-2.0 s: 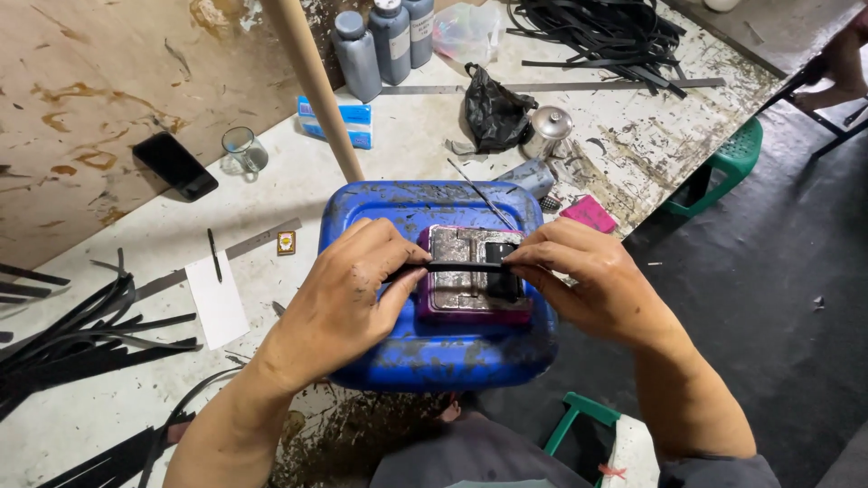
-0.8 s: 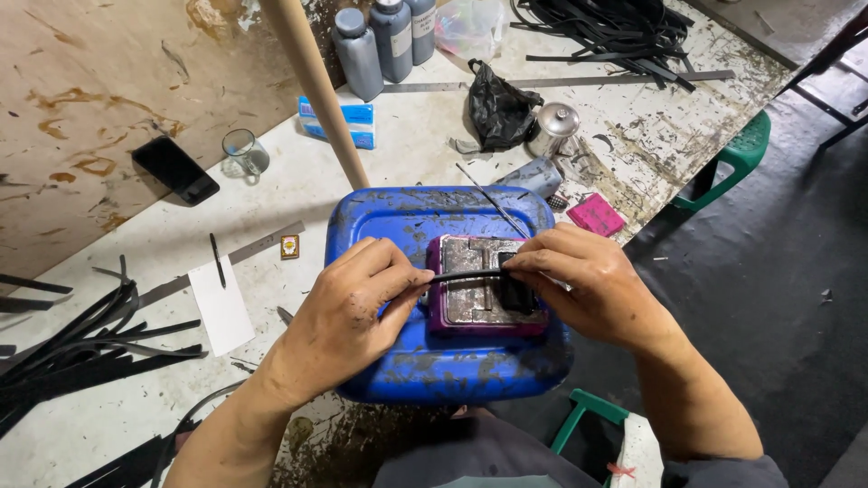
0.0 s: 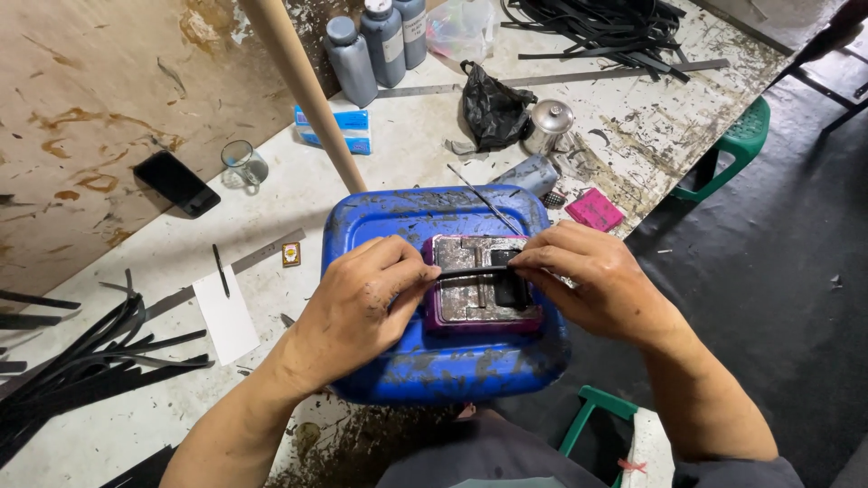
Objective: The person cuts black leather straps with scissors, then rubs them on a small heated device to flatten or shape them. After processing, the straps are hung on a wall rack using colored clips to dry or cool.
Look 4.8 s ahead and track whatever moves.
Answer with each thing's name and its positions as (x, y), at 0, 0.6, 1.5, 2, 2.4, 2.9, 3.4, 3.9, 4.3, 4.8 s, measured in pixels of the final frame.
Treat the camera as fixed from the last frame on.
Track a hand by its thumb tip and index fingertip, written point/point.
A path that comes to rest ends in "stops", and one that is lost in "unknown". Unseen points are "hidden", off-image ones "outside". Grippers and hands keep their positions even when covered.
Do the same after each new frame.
black leather strap: (475, 272) (489, 271) (523, 268) (508, 267) (519, 269) (523, 268) (526, 271) (527, 273) (516, 275) (516, 275)
left hand: (429, 273)/(427, 286) (442, 272)/(439, 288) (476, 269)/(471, 286) (487, 270)/(482, 285) (485, 271)/(484, 286) (483, 271)/(482, 287) (482, 274)/(482, 286) (484, 277)/(481, 287) stops
right hand: (517, 266)/(519, 268) (531, 266)/(530, 267) (565, 266)/(559, 265) (524, 263)/(524, 268) (545, 265)/(550, 270) (554, 261)/(559, 267) (557, 265)/(563, 272) (558, 271)/(564, 275) (539, 270)/(544, 275) (535, 272)/(542, 276)

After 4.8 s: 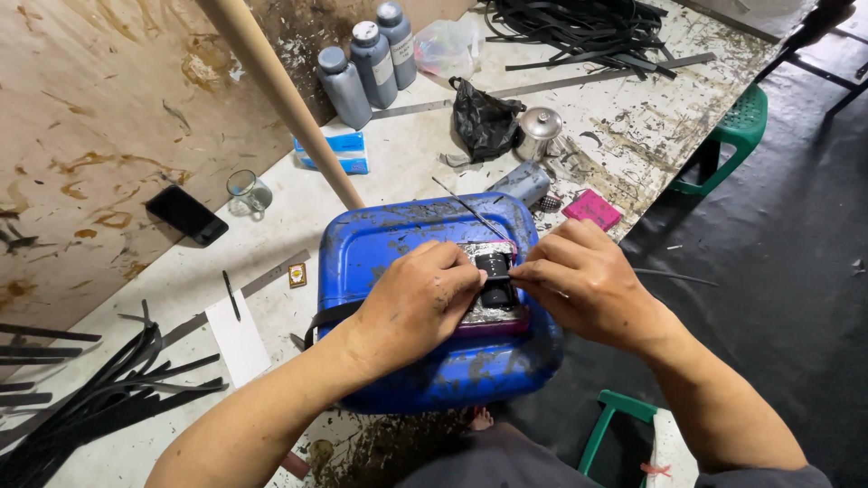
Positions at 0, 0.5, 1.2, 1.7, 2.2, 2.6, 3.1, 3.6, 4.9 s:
right hand: (515, 274)/(522, 278) (525, 275)/(530, 279) (542, 275)/(547, 276) (539, 273)/(542, 276) (537, 272)/(542, 274) (549, 273)/(558, 278) (548, 276)/(553, 276) (551, 276)/(557, 278) (520, 276)/(526, 279)

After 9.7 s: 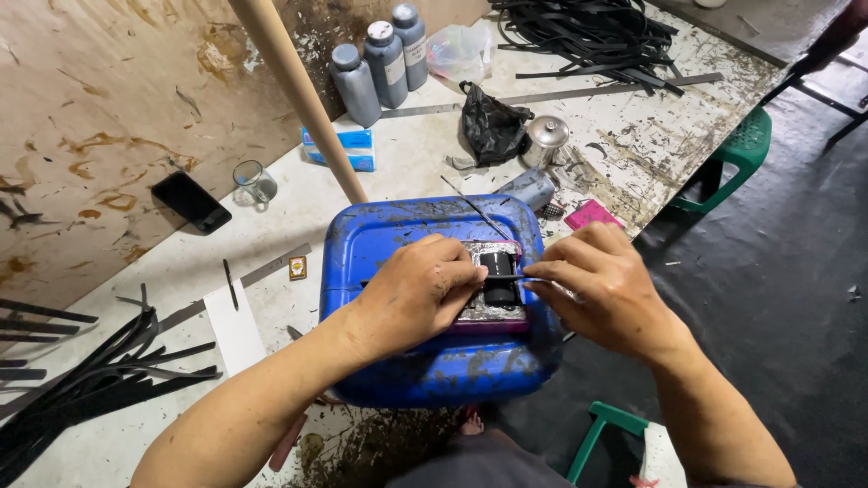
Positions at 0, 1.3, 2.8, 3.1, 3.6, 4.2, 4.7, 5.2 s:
black leather strap: (506, 278) (514, 279) (566, 280) (576, 286) (561, 316) (500, 408) outside outside
left hand: (472, 280)/(472, 291) (470, 284)/(481, 290) (524, 286)/(550, 249) (534, 288)/(555, 244) (522, 320)/(489, 299) (475, 410)/(461, 434) outside outside
right hand: (529, 276)/(534, 278) (544, 276)/(550, 278) (604, 279)/(610, 279) (621, 288)/(620, 288) (605, 323)/(615, 328) (543, 430)/(550, 431) outside outside

